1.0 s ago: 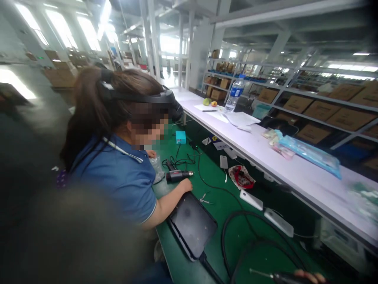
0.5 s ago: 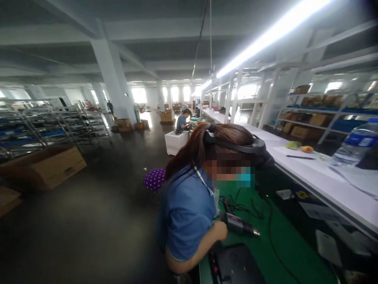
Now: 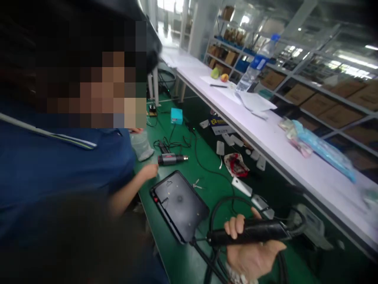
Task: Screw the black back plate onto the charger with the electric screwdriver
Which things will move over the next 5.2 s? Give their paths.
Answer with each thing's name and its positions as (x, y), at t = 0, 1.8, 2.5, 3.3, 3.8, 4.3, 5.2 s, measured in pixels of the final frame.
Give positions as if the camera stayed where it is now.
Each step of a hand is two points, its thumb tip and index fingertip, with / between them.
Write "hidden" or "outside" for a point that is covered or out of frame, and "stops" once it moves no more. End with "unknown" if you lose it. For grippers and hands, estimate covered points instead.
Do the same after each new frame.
black electric screwdriver: (251, 232) hidden (173, 157) (174, 155) (223, 185) outside outside
left hand: (172, 224)/(168, 217) (174, 183)/(166, 176) (174, 183)/(166, 176) (173, 183)/(166, 176) (174, 181)/(167, 175) (183, 216)/(181, 199) (191, 257)/(190, 257)

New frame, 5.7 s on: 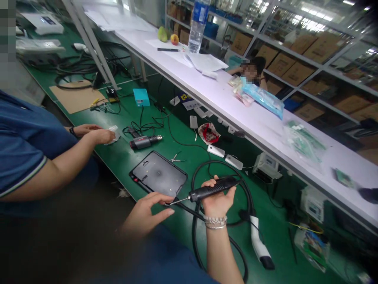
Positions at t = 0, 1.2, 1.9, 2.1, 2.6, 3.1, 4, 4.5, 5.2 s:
black electric screwdriver: (213, 189) (212, 199) (211, 195) (212, 194) (206, 192) (202, 186) (205, 191) (206, 194) (206, 195)
small silver screw: hidden hidden hidden hidden hidden hidden hidden (135, 164) (124, 166)
left hand: (173, 210)/(174, 201) (147, 202)/(150, 199) (127, 182)/(136, 182) (127, 183)/(132, 182) (122, 180)/(125, 182) (129, 164)/(128, 162) (129, 149)/(132, 148) (123, 157)/(140, 157) (102, 156)/(129, 157)
right hand: (236, 186)/(219, 179) (235, 196)/(216, 190) (231, 190)/(214, 187) (230, 190)/(213, 186) (220, 183)/(208, 185) (216, 180)/(203, 180) unknown

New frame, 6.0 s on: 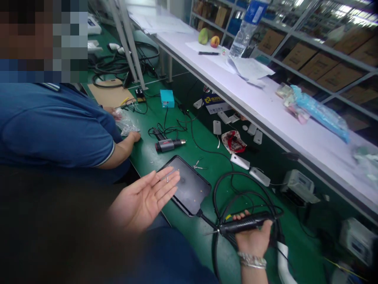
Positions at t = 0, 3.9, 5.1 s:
black electric screwdriver: (246, 223) hidden (235, 227)
left hand: (159, 175)/(171, 170) (152, 224)/(156, 221) (188, 238)/(190, 239)

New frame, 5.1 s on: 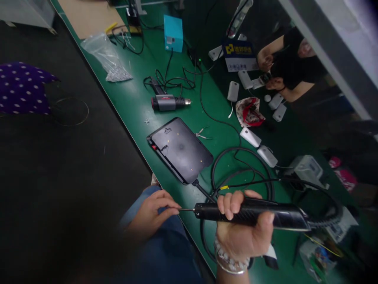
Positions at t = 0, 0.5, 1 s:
black electric screwdriver: (251, 213) (206, 198) (199, 196)
left hand: (178, 210)/(181, 210) (183, 189)/(182, 188) (181, 185)/(180, 184)
right hand: (271, 216)/(250, 196) (217, 209)/(213, 194) (208, 194)/(203, 195)

